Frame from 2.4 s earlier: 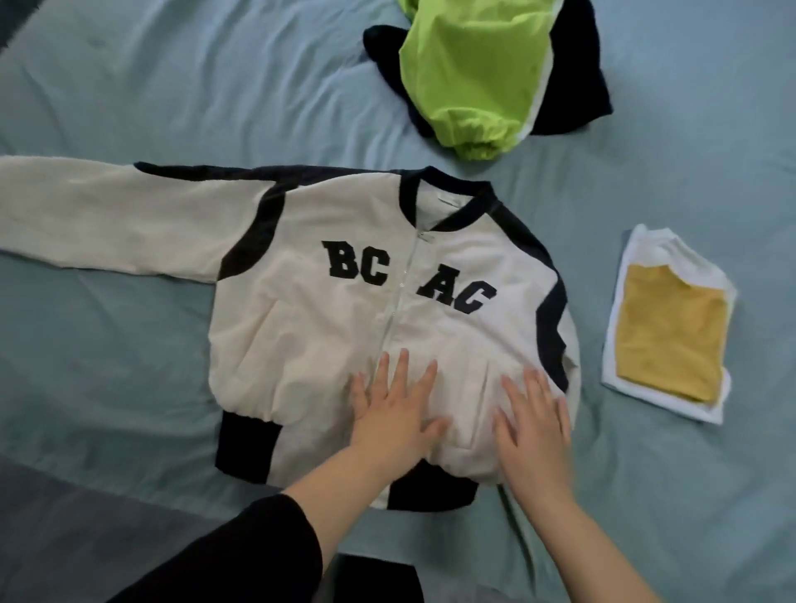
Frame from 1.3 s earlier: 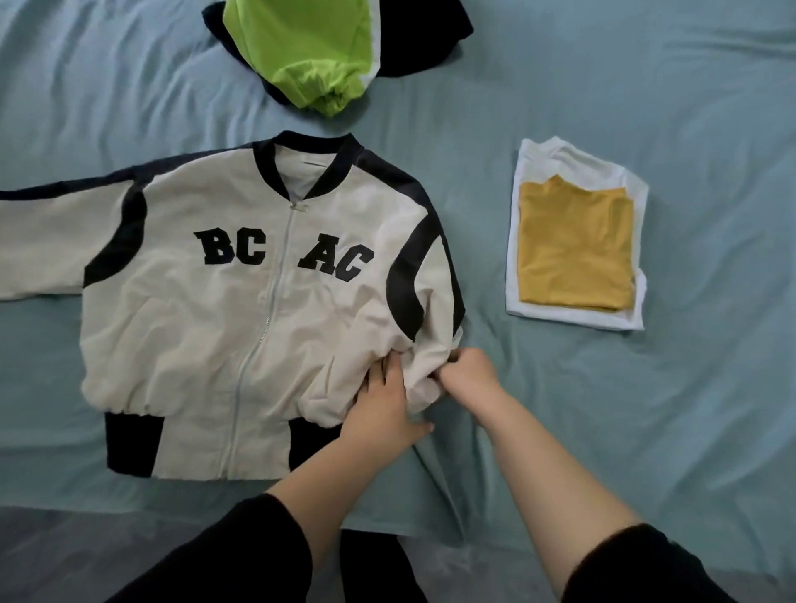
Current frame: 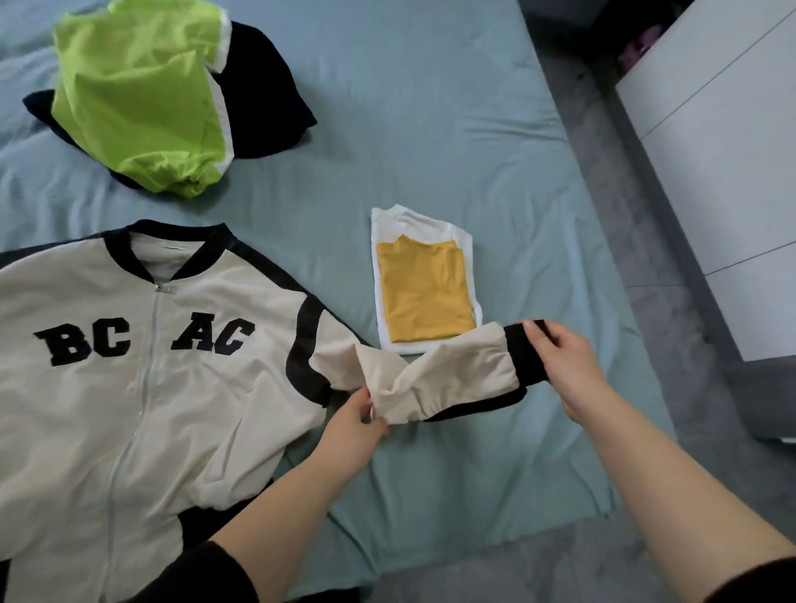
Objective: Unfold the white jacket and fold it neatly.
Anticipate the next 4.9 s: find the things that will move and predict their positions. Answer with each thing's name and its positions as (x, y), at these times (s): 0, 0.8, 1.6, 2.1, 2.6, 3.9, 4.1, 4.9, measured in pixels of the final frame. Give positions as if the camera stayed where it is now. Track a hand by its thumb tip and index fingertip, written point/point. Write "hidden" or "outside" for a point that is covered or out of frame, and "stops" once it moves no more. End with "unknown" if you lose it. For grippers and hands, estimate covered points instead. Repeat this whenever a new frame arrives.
white jacket with black trim: (143, 398) (275, 357) (292, 347) (278, 340) (178, 384) (155, 434) (144, 443) (164, 405)
left hand: (389, 417)/(398, 382) (451, 373)/(432, 335) (461, 334)/(446, 316) (436, 347)/(396, 299) (264, 401)/(253, 363) (22, 591)/outside (66, 571)/outside (132, 455)/(100, 400)
right hand: (523, 323)/(515, 328) (560, 349)/(547, 337) (547, 301)/(545, 296) (448, 330)/(455, 304) (293, 405)/(296, 371) (308, 539)/(318, 570) (269, 515)/(282, 489) (220, 433)/(239, 406)

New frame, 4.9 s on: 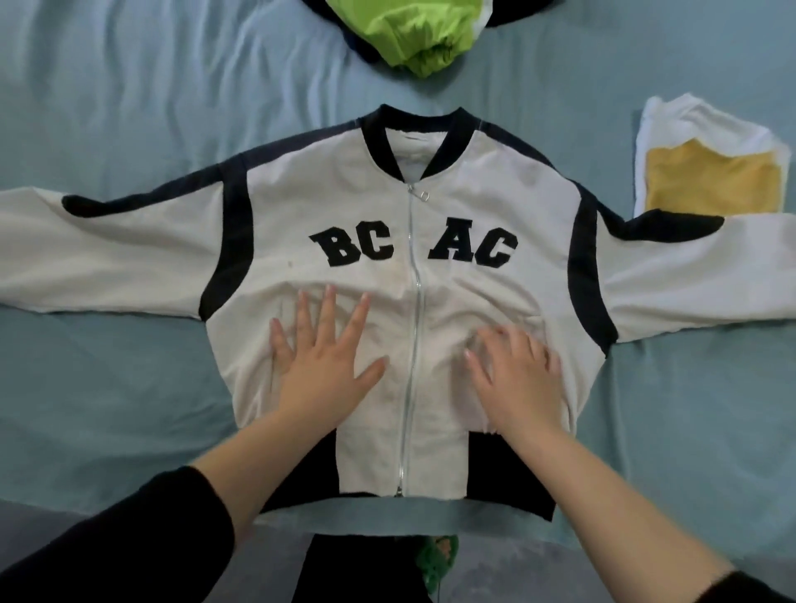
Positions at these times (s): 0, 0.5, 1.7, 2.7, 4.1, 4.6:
white jacket with black trim: (414, 308) (415, 298) (423, 271) (427, 286) (526, 268) (439, 291)
left hand: (386, 353)/(361, 291) (414, 256)/(385, 184) (414, 224)/(387, 155) (524, 326)/(513, 267) (717, 213)/(685, 237) (463, 242)/(463, 237)
right hand: (468, 350)/(479, 326) (428, 251)/(467, 203) (440, 215)/(463, 166) (616, 317)/(606, 322) (683, 311)/(669, 272) (603, 281)/(573, 286)

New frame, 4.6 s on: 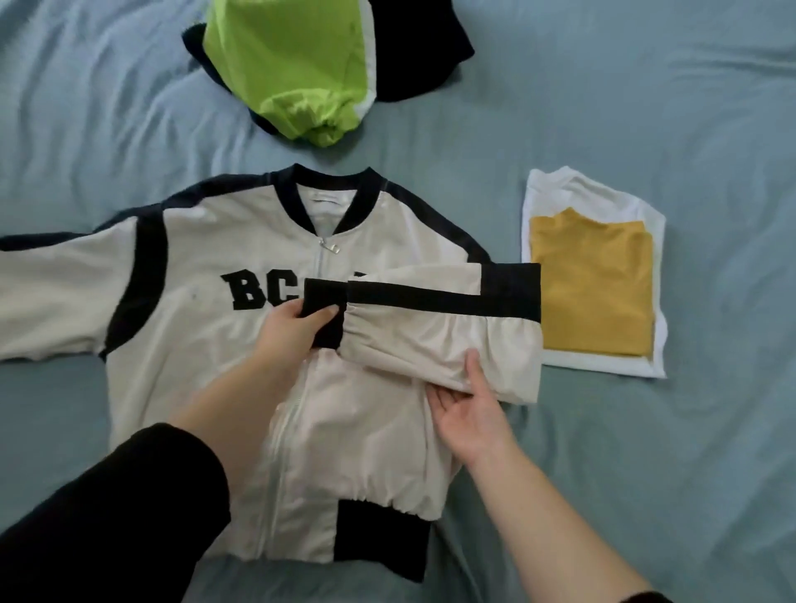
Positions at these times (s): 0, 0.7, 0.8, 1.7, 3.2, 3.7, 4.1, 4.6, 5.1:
white jacket with black trim: (305, 361) (293, 357) (293, 358) (340, 348) (300, 354) (262, 357) (210, 341) (158, 339) (44, 354)
left hand: (336, 310)/(335, 306) (163, 291)/(158, 284) (163, 295)/(146, 275) (478, 269)/(426, 253) (244, 326)/(229, 281) (111, 340)/(110, 296) outside outside outside
right hand: (462, 351)/(446, 352) (345, 351)/(347, 351) (344, 351)/(345, 352) (419, 379)/(401, 377) (376, 309)/(415, 277) (153, 338)/(176, 290) (32, 351)/(60, 311) (4, 385)/(45, 317) outside/(1, 247)

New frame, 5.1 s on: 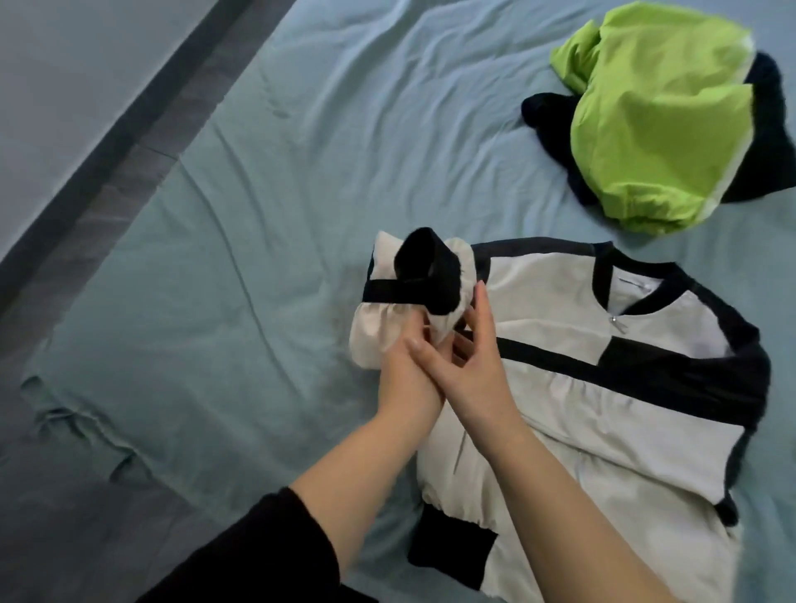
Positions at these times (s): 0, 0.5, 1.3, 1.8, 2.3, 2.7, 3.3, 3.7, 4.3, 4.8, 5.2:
white jacket with black trim: (585, 416) (593, 440) (599, 436) (591, 420) (582, 415) (609, 415) (618, 476) (644, 434) (621, 416) (629, 398) (590, 382)
left hand: (459, 319)/(475, 317) (530, 388)/(535, 341) (590, 419)/(579, 356) (567, 422)/(581, 380) (505, 596)/(554, 520) (528, 526)/(535, 515) (547, 537)/(528, 542) (576, 352)/(566, 345) (524, 346)/(497, 331) (575, 305)/(573, 270) (558, 352)/(563, 317)
right hand: (407, 338)/(470, 282) (662, 432)/(679, 428) (650, 427)/(673, 395) (626, 451)/(649, 413) outside/(603, 570) outside/(648, 572) outside (778, 434)/(792, 435) (759, 449)/(762, 448) (766, 407)/(783, 393) (656, 388)/(684, 358)

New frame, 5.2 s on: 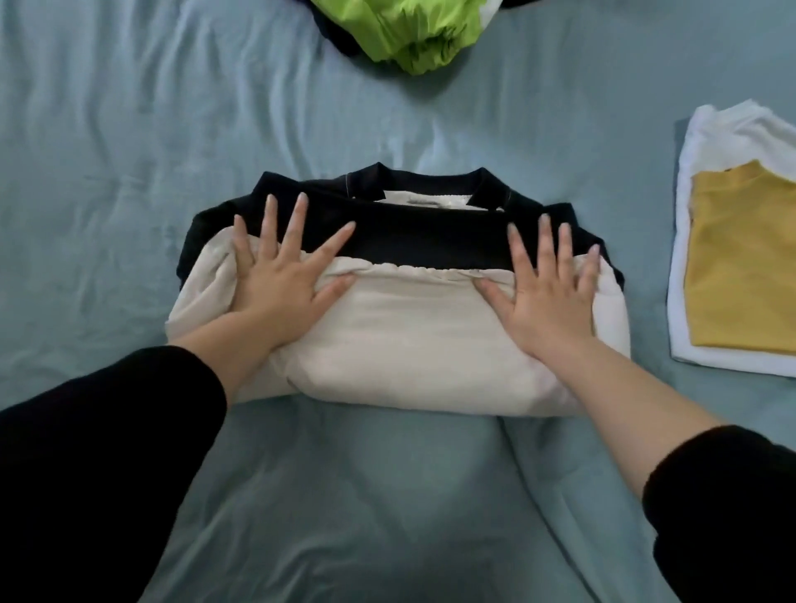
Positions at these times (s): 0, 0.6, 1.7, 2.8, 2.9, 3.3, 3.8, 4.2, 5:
white jacket with black trim: (404, 296) (406, 297) (397, 289) (308, 284) (305, 280) (324, 281) (306, 289) (303, 287) (126, 200)
left hand: (348, 272)/(345, 223) (296, 337)/(301, 284) (462, 304)/(439, 252) (323, 303)/(313, 229) (316, 296)/(296, 232) (297, 274)/(297, 229) (270, 294)/(254, 233) (177, 305)/(180, 310) outside
right hand: (485, 279)/(519, 229) (511, 347)/(533, 293) (582, 344)/(540, 329) (208, 420)/(236, 340) (213, 430)/(225, 355) (330, 249)/(350, 211) (311, 372)/(356, 298) (298, 341)/(334, 321) (128, 253)/(172, 254)

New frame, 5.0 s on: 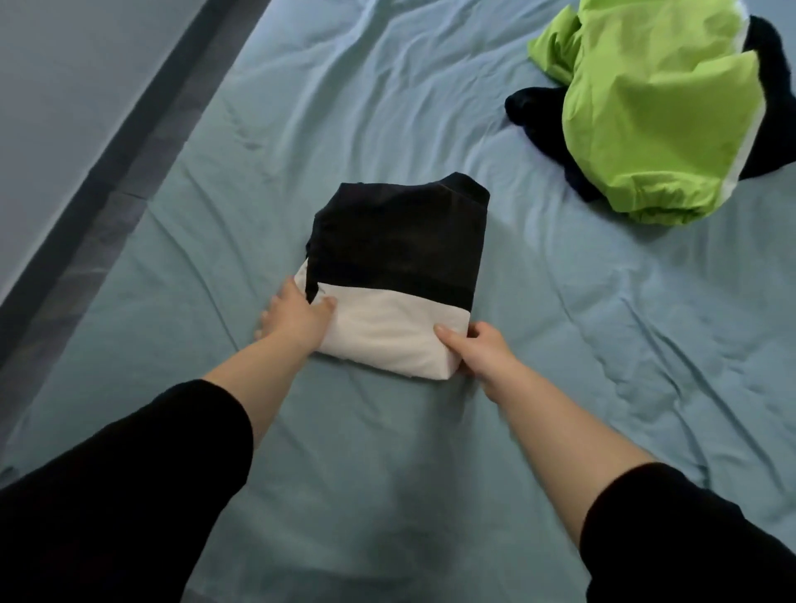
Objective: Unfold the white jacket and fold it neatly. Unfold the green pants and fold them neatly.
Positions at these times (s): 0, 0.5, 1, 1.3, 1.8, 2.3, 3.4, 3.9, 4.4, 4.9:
white jacket with black trim: (392, 276) (358, 277) stops
lime green pants: (659, 106) (659, 106) (650, 148) (660, 201) (755, 265) outside hidden hidden hidden outside
left hand: (328, 297)/(291, 282) (619, 359)/(546, 303) (650, 336)/(538, 304) (660, 342)/(545, 303) (692, 465)/(669, 376) outside unknown
right hand: (435, 326)/(449, 329) (641, 334)/(633, 334) (663, 218)/(658, 202) (657, 293)/(660, 295) (711, 444)/(712, 454) outside unknown

